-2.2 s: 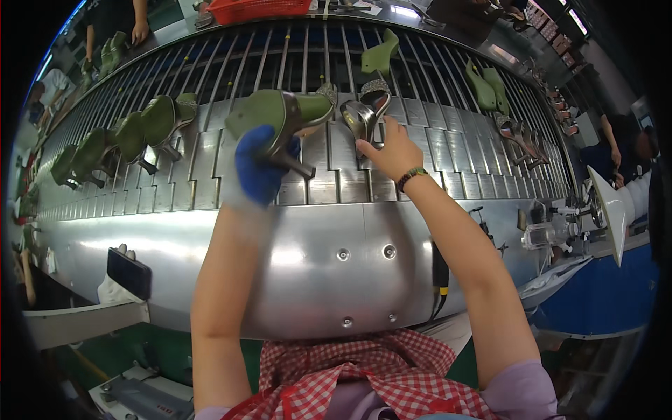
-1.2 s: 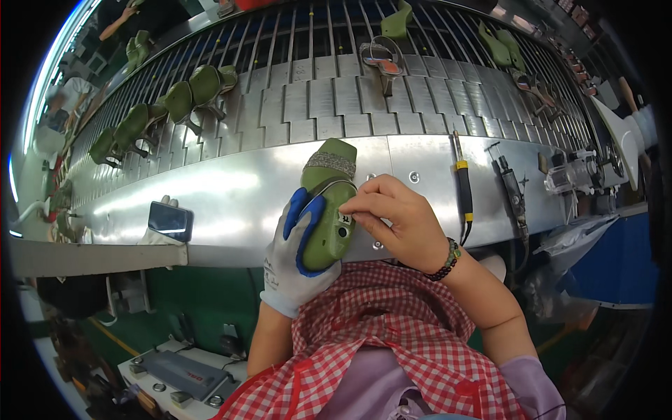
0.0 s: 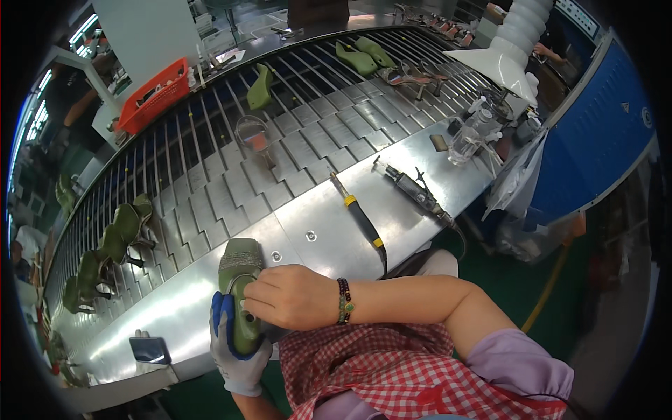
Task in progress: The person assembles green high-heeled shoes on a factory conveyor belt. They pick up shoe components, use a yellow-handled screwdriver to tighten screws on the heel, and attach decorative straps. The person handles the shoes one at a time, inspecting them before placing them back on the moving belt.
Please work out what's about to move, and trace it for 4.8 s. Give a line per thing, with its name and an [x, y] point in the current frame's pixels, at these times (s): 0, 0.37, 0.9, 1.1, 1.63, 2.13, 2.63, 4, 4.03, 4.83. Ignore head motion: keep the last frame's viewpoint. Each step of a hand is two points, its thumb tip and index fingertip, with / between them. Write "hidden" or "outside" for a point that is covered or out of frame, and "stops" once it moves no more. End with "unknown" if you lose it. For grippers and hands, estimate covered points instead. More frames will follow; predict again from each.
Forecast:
metallic high-heeled sandal with glitter strap: [242, 268] [237, 271] [231, 276] [230, 278] [228, 275] [234, 305] [255, 307] [235, 282] [230, 280] [225, 298]
green plastic shoe last: [242, 299] [244, 301] [242, 303] [240, 303] [238, 302] [218, 304] [236, 306] [249, 289] [244, 288] [245, 301]
left hand: [260, 337]/[229, 300] [267, 333]/[234, 295] [264, 335]/[230, 298] [262, 332]/[228, 298] [262, 334]/[222, 299] [196, 340]/[210, 310] [214, 347]/[237, 314] [219, 326]/[201, 316] [213, 321]/[211, 310] [183, 326]/[201, 346]
right hand: [265, 314]/[254, 303] [262, 299]/[259, 293] [256, 305]/[251, 295] [256, 312]/[248, 302] [245, 302]/[242, 296] [265, 257]/[267, 253] [275, 245]/[277, 241] [274, 326]/[263, 308] [272, 331]/[261, 311] [275, 353]/[263, 303]

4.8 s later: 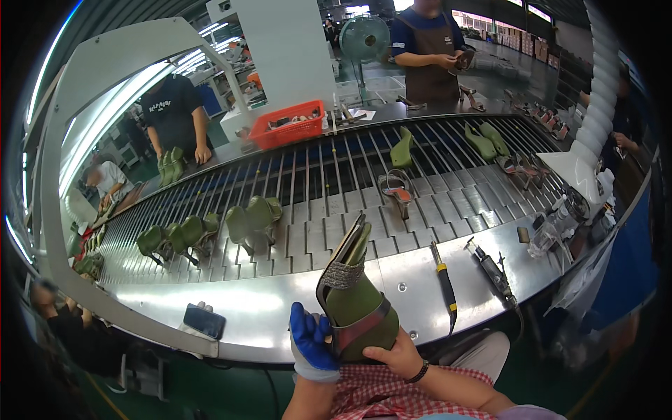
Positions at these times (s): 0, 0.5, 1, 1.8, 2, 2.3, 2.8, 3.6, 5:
metallic high-heeled sandal with glitter strap: [344, 299] [365, 292] [363, 295] [337, 290] [342, 287] [346, 280] [352, 276] [306, 227] [355, 254]
green plastic shoe last: [359, 307] [378, 305] [378, 305] [357, 311] [355, 311] [360, 308] [366, 306] [339, 346] [432, 169]
left hand: [295, 307]/[302, 327] [321, 303]/[320, 313] [320, 310]/[320, 315] [295, 298]/[296, 325] [300, 289]/[297, 315] [309, 279]/[304, 306] [313, 271]/[307, 298] [273, 234]/[276, 251] [322, 279]/[336, 269]
right hand: [363, 352]/[368, 315] [377, 353]/[383, 319] [382, 364]/[372, 324] [366, 366]/[347, 339] [359, 365]/[343, 341] [362, 363]/[346, 345] [366, 358]/[352, 339] [361, 391]/[337, 370] [357, 299]/[358, 280]

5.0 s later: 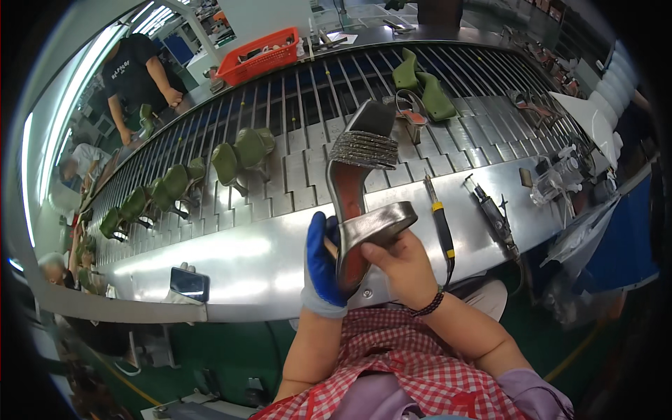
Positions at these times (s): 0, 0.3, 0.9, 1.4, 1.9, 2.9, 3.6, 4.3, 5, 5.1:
metallic high-heeled sandal with glitter strap: [359, 194] [335, 220] [308, 254] [344, 234] [367, 136] [396, 110] stops
metallic high-heeled sandal with glitter strap: [259, 151] [259, 151] [259, 151] [259, 151] [259, 151] [261, 189] [299, 246] [320, 247] stops
green plastic shoe last: [250, 146] [250, 146] [250, 146] [250, 146] [250, 146] [234, 191] [295, 275] [307, 279] stops
small white size sticker: hidden hidden hidden hidden hidden hidden [304, 274] [321, 287] [322, 297] [321, 299]
left hand: [323, 227]/[338, 212] [340, 257]/[353, 236] [324, 273]/[340, 243] [338, 260]/[339, 239] [281, 247]/[279, 234] [222, 202]/[238, 194] [306, 306]/[282, 269] [313, 310]/[299, 272] [312, 307]/[294, 268] [309, 306]/[289, 267]
right hand: [365, 250]/[364, 226] [363, 278]/[369, 244] [349, 326]/[340, 300] [356, 271]/[360, 251] [377, 139]/[382, 138] [338, 220]/[339, 208] [320, 281]/[315, 265] [325, 284]/[329, 278] [326, 307]/[329, 298] [326, 308]/[330, 300]

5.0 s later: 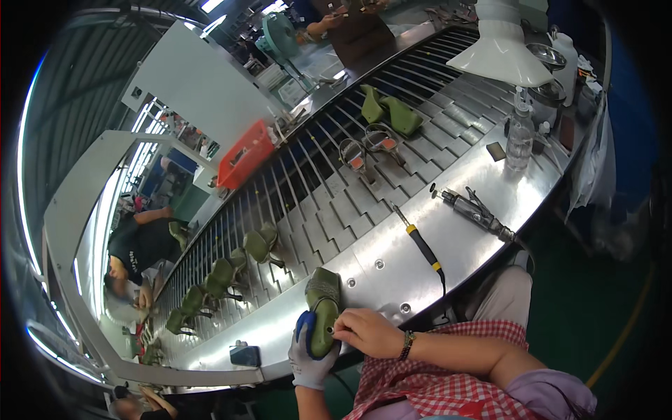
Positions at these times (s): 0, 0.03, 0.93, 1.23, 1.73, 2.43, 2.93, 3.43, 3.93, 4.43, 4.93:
metallic high-heeled sandal with glitter strap: [323, 291] [323, 292] [332, 299] [341, 302] [341, 313] [335, 290] [312, 295] [309, 312] [315, 311] [316, 310] [290, 311]
green plastic shoe last: [323, 317] [322, 318] [303, 315] [311, 318] [305, 330] [330, 309] [311, 309] [303, 323] [307, 329] [307, 333] [269, 339]
small white size sticker: [333, 330] [331, 331] [346, 282] [345, 277] [352, 298] hidden hidden hidden hidden hidden hidden
left hand: [337, 340]/[312, 315] [336, 340]/[309, 315] [295, 347]/[321, 321] [301, 350]/[328, 324] [302, 356]/[328, 330] [358, 350]/[337, 318] [289, 321]/[300, 319] [281, 319]/[291, 339] [278, 326]/[290, 340] [304, 327]/[307, 333] [264, 324]/[274, 335]
right hand: [337, 336]/[340, 329] [337, 337]/[340, 330] [348, 283]/[351, 278] [345, 280]/[350, 264] [343, 287]/[343, 252] [348, 323]/[348, 310] [342, 333]/[347, 306] [345, 346]/[355, 317] [352, 348]/[357, 321] [354, 362]/[335, 334] [340, 376]/[328, 342]

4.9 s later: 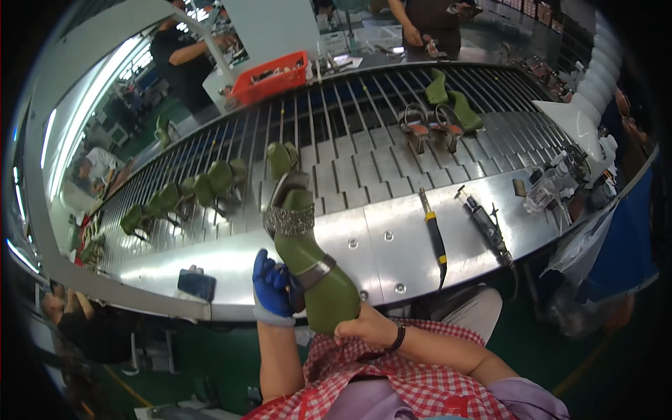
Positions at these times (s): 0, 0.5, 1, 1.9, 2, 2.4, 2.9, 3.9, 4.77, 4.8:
metallic high-heeled sandal with glitter strap: [294, 247] [233, 228] [307, 228] [322, 234] [327, 247] [320, 249] [314, 245] [337, 235] [330, 143] [330, 143]
green plastic shoe last: [317, 273] [336, 224] [328, 126] stops
left hand: [257, 252]/[264, 268] [206, 252]/[214, 270] [256, 248]/[268, 271] [314, 255]/[322, 241] [322, 261]/[337, 251] [309, 269]/[333, 245] [303, 272]/[320, 263] [332, 250]/[332, 237] [296, 153]/[291, 154] [291, 155]/[288, 155]
right hand: [336, 334]/[326, 293] [357, 254]/[352, 240] [319, 275]/[311, 257] [335, 281]/[352, 246] [336, 290]/[344, 258] [346, 315]/[339, 308] [356, 295]/[353, 290] [370, 259]/[369, 255] stops

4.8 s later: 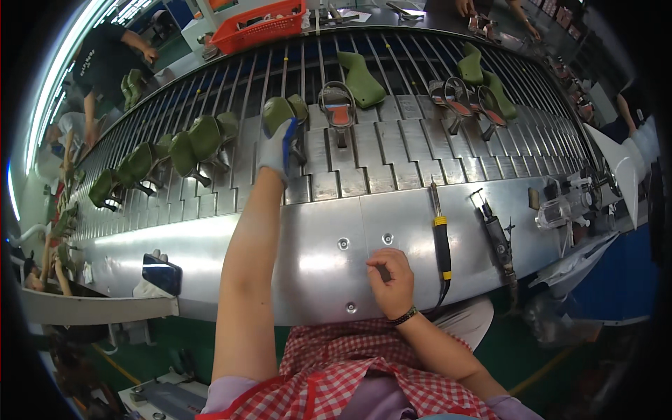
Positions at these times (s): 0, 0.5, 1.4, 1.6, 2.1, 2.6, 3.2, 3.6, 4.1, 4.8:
high-heeled sandal on green last: [281, 115] [287, 288] [299, 358] [293, 359] [286, 348] [278, 344] [296, 349] [291, 347] [281, 351] [259, 351]
small white size sticker: hidden [281, 278] [336, 332] [332, 335] [316, 312] [305, 327] hidden hidden hidden hidden
left hand: [288, 121]/[283, 119] [284, 314]/[268, 266] [322, 347]/[315, 310] [317, 348]/[310, 310] [306, 342]/[294, 297] [300, 345]/[289, 302] [304, 351]/[293, 306] [299, 351]/[286, 303] [295, 351]/[282, 307] [295, 350]/[279, 301]
right hand: [372, 267]/[372, 264] [367, 268]/[366, 262] [343, 335]/[341, 324] [337, 337]/[336, 327] [340, 333]/[338, 328] [327, 336]/[315, 329] [325, 334]/[317, 327] [325, 338]/[311, 330] [311, 333]/[309, 330] [306, 327]/[304, 323]

